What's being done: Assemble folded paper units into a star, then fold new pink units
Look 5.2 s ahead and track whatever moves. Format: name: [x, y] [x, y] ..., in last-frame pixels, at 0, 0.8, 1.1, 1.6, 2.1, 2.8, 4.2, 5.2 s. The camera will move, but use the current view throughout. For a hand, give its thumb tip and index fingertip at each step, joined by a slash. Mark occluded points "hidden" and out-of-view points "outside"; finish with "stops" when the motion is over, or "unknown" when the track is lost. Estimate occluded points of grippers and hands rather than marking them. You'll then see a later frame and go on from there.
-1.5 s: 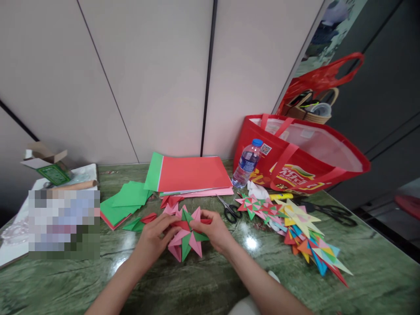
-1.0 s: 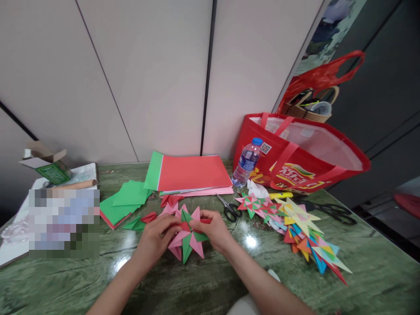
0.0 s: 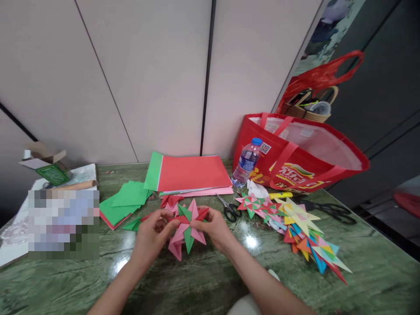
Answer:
pink, green and red origami star: [190, 225] [191, 223] [192, 223] [190, 228] [193, 228] [193, 229] [182, 227] [176, 226]
left hand: [177, 221]/[173, 221] [176, 220]/[173, 208] [175, 219]/[172, 206] [173, 218]/[170, 201] [181, 227]/[182, 220] [182, 229]/[183, 225] [184, 226]/[183, 224] [178, 220]/[176, 223]
right hand: [191, 225]/[193, 212] [191, 223]/[194, 212] [193, 222]/[195, 211] [190, 228]/[191, 212] [192, 220]/[192, 214] [191, 221]/[197, 223] [192, 225]/[192, 214] [184, 265]/[184, 219]

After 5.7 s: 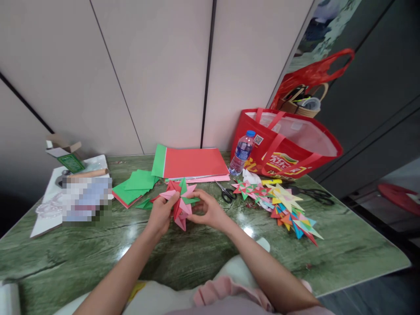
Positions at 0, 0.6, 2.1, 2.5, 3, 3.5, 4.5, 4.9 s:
pink, green and red origami star: [180, 199] [181, 196] [197, 185] [184, 194] [180, 195] [184, 200] [188, 201] [188, 201]
left hand: [183, 193]/[180, 200] [183, 194]/[180, 206] [187, 196]/[186, 203] [174, 188]/[187, 191] [183, 196]/[181, 196] [187, 198]/[185, 201] [185, 201]/[178, 198] [183, 202]/[179, 205]
right hand: [188, 218]/[187, 199] [190, 213]/[187, 201] [205, 191]/[211, 182] [201, 200]/[191, 199] [200, 202]/[189, 203] [193, 202]/[195, 185] [192, 203]/[199, 193] [193, 200]/[196, 191]

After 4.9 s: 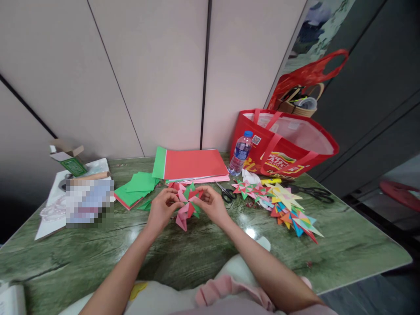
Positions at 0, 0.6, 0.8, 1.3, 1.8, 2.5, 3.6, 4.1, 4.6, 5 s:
left hand: [183, 203]/[179, 205] [186, 203]/[184, 207] [185, 200]/[183, 205] [185, 200]/[183, 205] [184, 200]/[183, 205] [185, 201]/[184, 206] [188, 199]/[185, 198] [185, 197]/[178, 207] [179, 204]/[186, 201] [179, 208]/[187, 206]
right hand: [193, 200]/[196, 191] [198, 196]/[206, 186] [197, 197]/[201, 199] [196, 197]/[199, 203] [195, 199]/[199, 203] [200, 194]/[200, 199] [192, 203]/[193, 197] [191, 207]/[195, 202] [197, 203]/[200, 188] [197, 206]/[196, 196]

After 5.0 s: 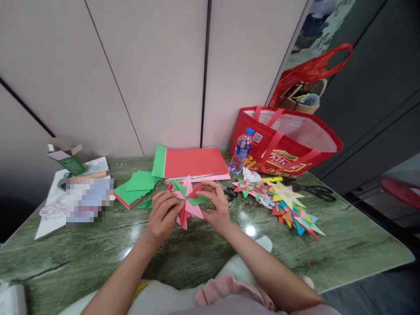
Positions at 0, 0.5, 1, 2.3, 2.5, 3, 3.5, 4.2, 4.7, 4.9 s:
pink, green and red origami star: [186, 198] [183, 197] [181, 198] [188, 198] [191, 200] [193, 205] stops
left hand: [179, 207]/[187, 205] [178, 206]/[184, 205] [177, 205]/[182, 205] [181, 203]/[188, 201] [178, 198]/[180, 188] [187, 198]/[184, 201] [187, 196]/[185, 198] [193, 201]/[188, 203] stops
right hand: [197, 205]/[196, 195] [186, 221]/[188, 197] [189, 219]/[189, 204] [203, 192]/[203, 177] [200, 193]/[202, 186] [199, 193]/[198, 192] [198, 194]/[199, 195] [199, 194]/[202, 194] [196, 197]/[202, 197] [196, 197]/[202, 194]

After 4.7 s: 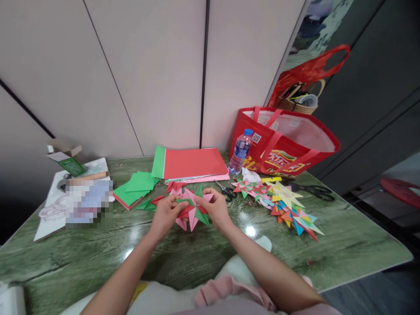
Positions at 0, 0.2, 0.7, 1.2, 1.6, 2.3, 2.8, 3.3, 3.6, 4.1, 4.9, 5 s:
pink, green and red origami star: [194, 207] [194, 206] [194, 200] [188, 199] [184, 194] [186, 201] [135, 183] [137, 185] [137, 185] [128, 182] [183, 198] [183, 197]
left hand: [191, 202]/[186, 203] [192, 204]/[186, 201] [175, 191]/[177, 184] [183, 205]/[193, 197] [184, 196]/[182, 199] [195, 204]/[192, 202] [142, 180]/[133, 182] [144, 182]/[135, 186] [145, 183]/[135, 185] [135, 179]/[127, 185] [191, 201]/[188, 206] [191, 201]/[189, 204]
right hand: [196, 198]/[202, 197] [196, 198]/[201, 195] [199, 195]/[201, 186] [201, 190]/[197, 191] [194, 200]/[199, 192] [191, 206]/[198, 197] [189, 210]/[188, 210] [187, 232]/[181, 221] [195, 211]/[187, 201] [192, 200]/[186, 186] [193, 198]/[194, 192] [192, 199]/[194, 193]

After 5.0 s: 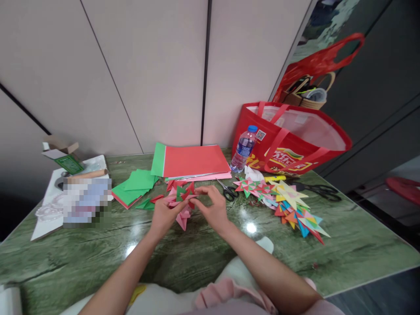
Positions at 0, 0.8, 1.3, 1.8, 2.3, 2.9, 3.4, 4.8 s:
pink, green and red origami star: [183, 198] [184, 200] [183, 200] [183, 200] [183, 200] [184, 200] [184, 201] [189, 207]
left hand: [191, 201]/[190, 204] [191, 203]/[193, 199] [188, 203]/[192, 200] [191, 205]/[195, 199] [191, 205]/[194, 203] [190, 204]/[192, 206] [190, 206]/[190, 212] [197, 209]/[195, 218]
right hand: [193, 199]/[195, 193] [193, 202]/[195, 198] [190, 203]/[192, 204] [194, 202]/[197, 201] [192, 204]/[189, 200] [192, 202]/[188, 202] [192, 202]/[191, 203] [188, 206]/[192, 200]

